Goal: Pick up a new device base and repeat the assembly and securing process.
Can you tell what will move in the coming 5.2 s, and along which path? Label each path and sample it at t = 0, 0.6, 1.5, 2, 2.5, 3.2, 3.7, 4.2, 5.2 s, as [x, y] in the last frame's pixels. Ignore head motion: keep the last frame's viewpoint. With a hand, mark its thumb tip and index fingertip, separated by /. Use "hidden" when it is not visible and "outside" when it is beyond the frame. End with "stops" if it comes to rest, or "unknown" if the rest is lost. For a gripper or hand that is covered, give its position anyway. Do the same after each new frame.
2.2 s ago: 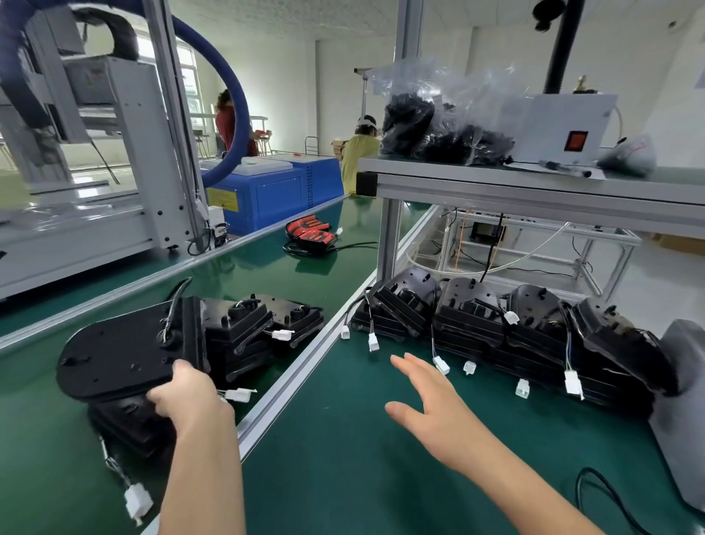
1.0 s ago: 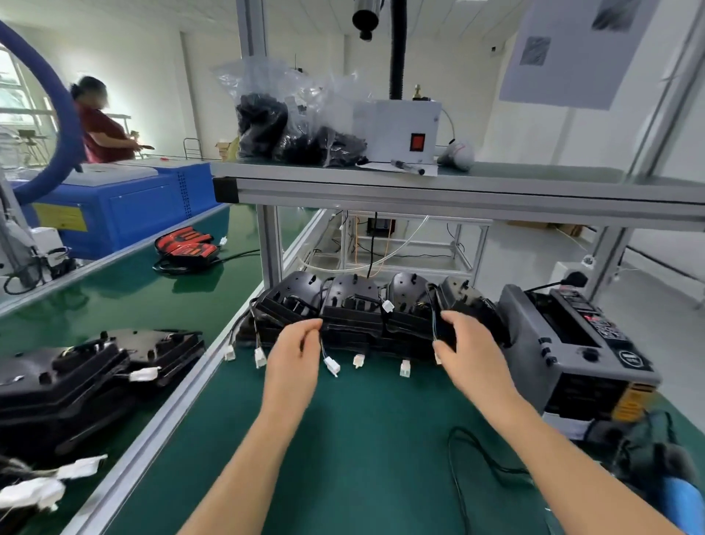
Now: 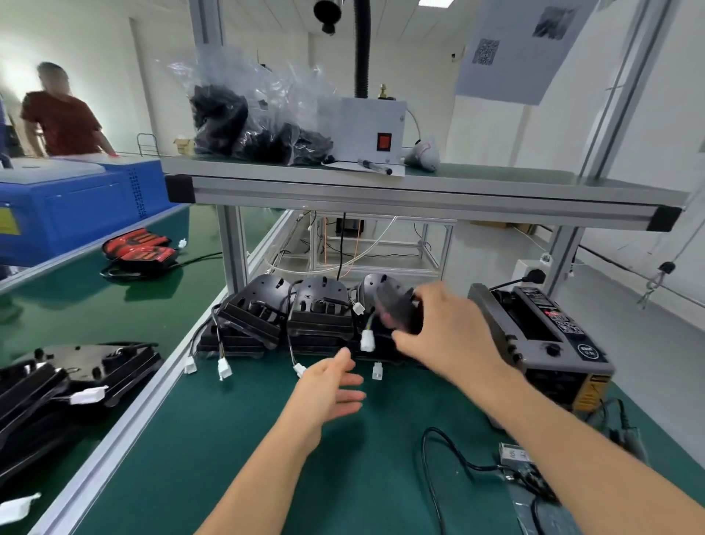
black device base with cable: [398, 307] [342, 485] [360, 514] [358, 518] [359, 516] [361, 528] [358, 519] stops
small black cable clip: hidden hidden hidden hidden hidden [477, 489] [402, 534] [395, 507] [392, 521]
left hand: [347, 350]/[358, 364] [319, 459]/[331, 468] [349, 490]/[336, 432] [348, 492]/[335, 433] [350, 491]/[336, 434] [353, 480]/[372, 459] [391, 520]/[412, 514] [385, 509]/[398, 493] [378, 520]/[385, 526]
right hand: [394, 332]/[414, 305] outside/[340, 518] [450, 512]/[445, 515] [608, 472]/[595, 477] [593, 475]/[580, 473] [487, 507]/[474, 486] outside/[397, 519] [399, 516]/[397, 504] [397, 533]/outside

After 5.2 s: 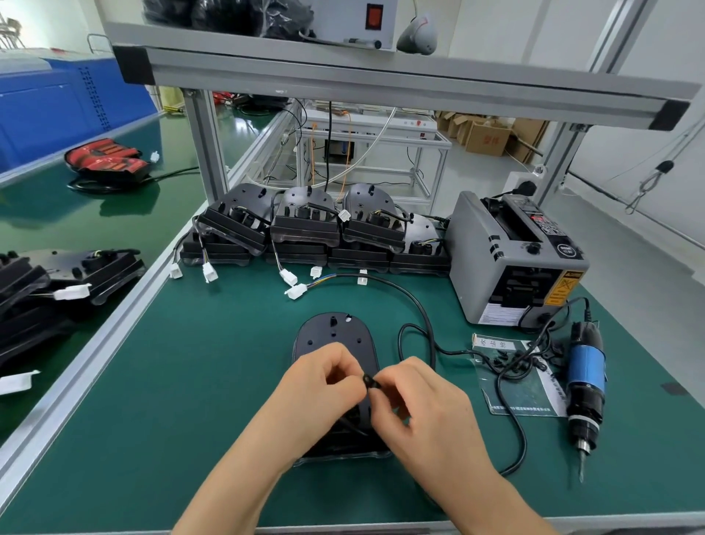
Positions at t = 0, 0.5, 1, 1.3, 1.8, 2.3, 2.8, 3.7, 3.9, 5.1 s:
small black cable clip: [370, 382] [354, 421] [356, 416] [356, 412] [358, 413] [364, 412] [366, 415] [361, 416] [357, 417] [350, 415]
left hand: [358, 384]/[364, 385] [347, 420]/[351, 415] [346, 411]/[348, 415] [346, 409]/[346, 415] [353, 410]/[346, 418] [356, 401]/[343, 413] [360, 401]/[342, 410] [355, 409]/[346, 415] [353, 414]/[350, 423] [346, 423]/[345, 422]
right hand: [375, 389]/[377, 393] [361, 422]/[375, 430] [358, 414]/[379, 422] [355, 407]/[378, 412] [358, 402]/[378, 407] [364, 402]/[381, 407] [364, 412]/[385, 416] [365, 402]/[383, 410] [359, 397]/[382, 406] [348, 427]/[365, 422]

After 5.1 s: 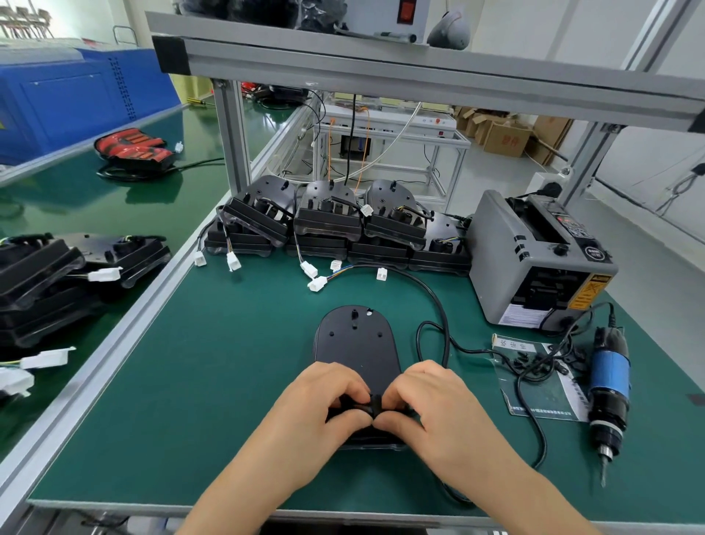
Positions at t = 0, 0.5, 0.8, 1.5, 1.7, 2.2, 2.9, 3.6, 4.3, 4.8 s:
left hand: [368, 413]/[368, 413] [371, 380]/[369, 395] [379, 384]/[371, 398] [380, 386]/[361, 400] [379, 387]/[362, 401] [380, 387]/[362, 402] [378, 387]/[355, 402] [377, 379]/[356, 399] [376, 380]/[357, 397] [367, 393]/[370, 406]
right hand: [371, 418]/[387, 414] [372, 404]/[387, 404] [371, 405]/[382, 401] [380, 411]/[386, 407] [490, 336]/[482, 348] [528, 349]/[524, 349] [535, 338]/[537, 357] [384, 393]/[387, 400] [377, 394]/[385, 403] [370, 396]/[382, 403]

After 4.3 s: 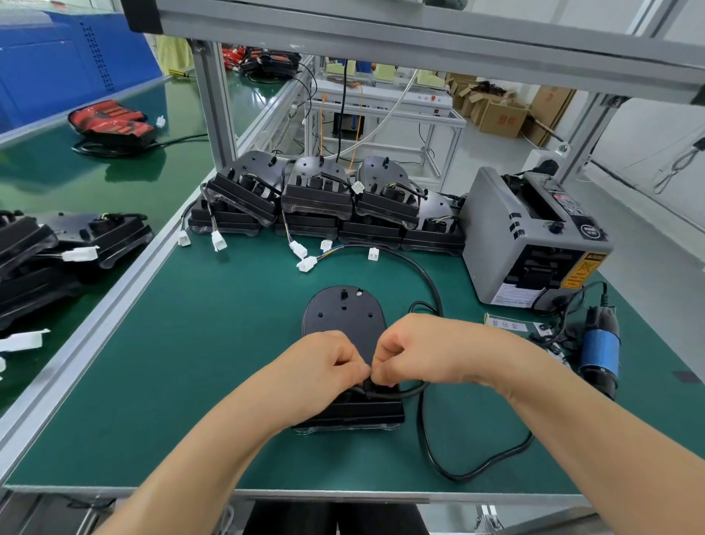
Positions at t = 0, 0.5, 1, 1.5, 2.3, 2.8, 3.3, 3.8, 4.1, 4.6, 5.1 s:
blue and black electric screwdriver: [600, 353] [600, 353] [600, 353] [600, 353] [600, 353] [600, 353] [600, 353] [600, 353] [600, 353] [599, 361] [618, 319]
left hand: [365, 361]/[346, 378] [356, 374]/[359, 387] [356, 377]/[361, 387] [353, 386]/[361, 376] [353, 391]/[359, 384] [355, 401]/[359, 404] [354, 395]/[354, 404] [356, 389]/[355, 401] [355, 392]/[353, 406] [350, 398]/[351, 408] [353, 402]/[352, 409]
right hand: [366, 374]/[374, 383] [360, 376]/[372, 383] [358, 379]/[369, 386] [367, 376]/[380, 386] [354, 376]/[367, 376] [357, 375]/[363, 370] [355, 375]/[359, 372] [356, 364]/[362, 367] [504, 299]/[518, 315] [564, 334]/[596, 326] [591, 292]/[600, 299]

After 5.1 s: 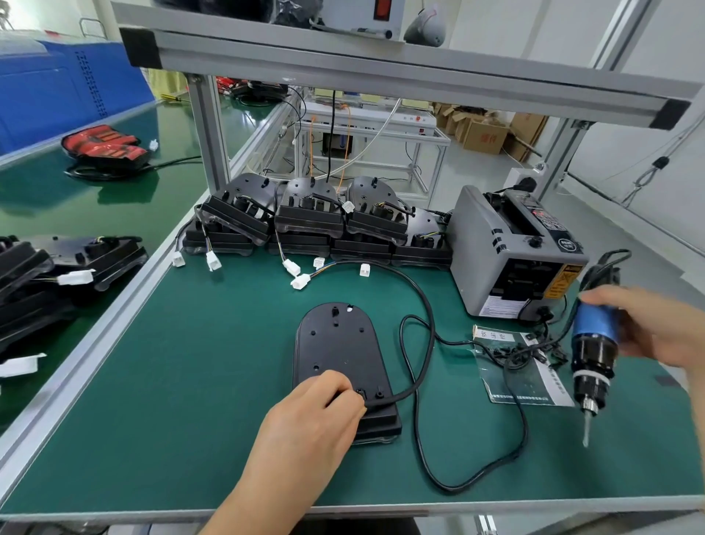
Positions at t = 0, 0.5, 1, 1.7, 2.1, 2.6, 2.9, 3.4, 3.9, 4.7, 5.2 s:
blue and black electric screwdriver: [596, 327] [525, 293] [416, 264] [371, 264] [370, 263] [372, 270] [370, 270] [465, 240] [598, 324] [591, 361] [595, 358]
left hand: [349, 416]/[348, 422] [353, 414]/[349, 422] [356, 412]/[352, 419] [357, 403]/[352, 417] [355, 402]/[351, 416] [352, 409]/[349, 420] [350, 416]/[351, 420] [350, 416]/[351, 421] [354, 402]/[352, 417] [361, 399]/[353, 412] [359, 398]/[354, 410]
right hand: [570, 302]/[579, 308] [528, 244]/[513, 263] [431, 214]/[433, 222] [382, 213]/[382, 215] [375, 219]/[369, 211] [364, 227]/[361, 224] [360, 230]/[362, 230] [463, 192]/[474, 197] [586, 279]/[581, 305] [546, 324]/[598, 331] [560, 332]/[598, 338]

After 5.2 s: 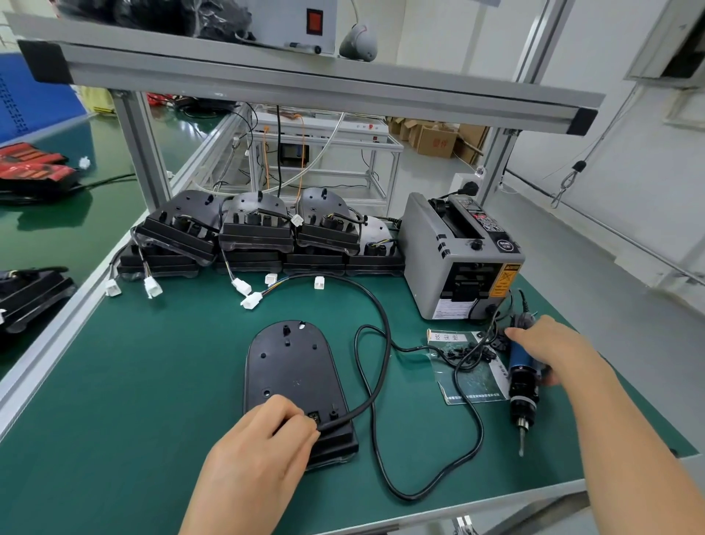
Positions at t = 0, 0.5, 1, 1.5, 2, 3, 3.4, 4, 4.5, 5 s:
left hand: [310, 422]/[306, 434] [312, 423]/[309, 435] [315, 418]/[313, 432] [311, 423]/[308, 438] [312, 425]/[309, 439] [241, 391]/[250, 351] [244, 391]/[250, 351] [263, 382]/[248, 351] [261, 384]/[245, 365] [265, 365]/[237, 350]
right hand: [507, 328]/[540, 330] [529, 311]/[527, 321] [473, 292]/[480, 296] [474, 280]/[474, 285] [477, 283]/[482, 286] [264, 384]/[269, 386] [265, 383]/[270, 389] [267, 382]/[275, 387] [265, 381]/[273, 377] [294, 363]/[271, 372]

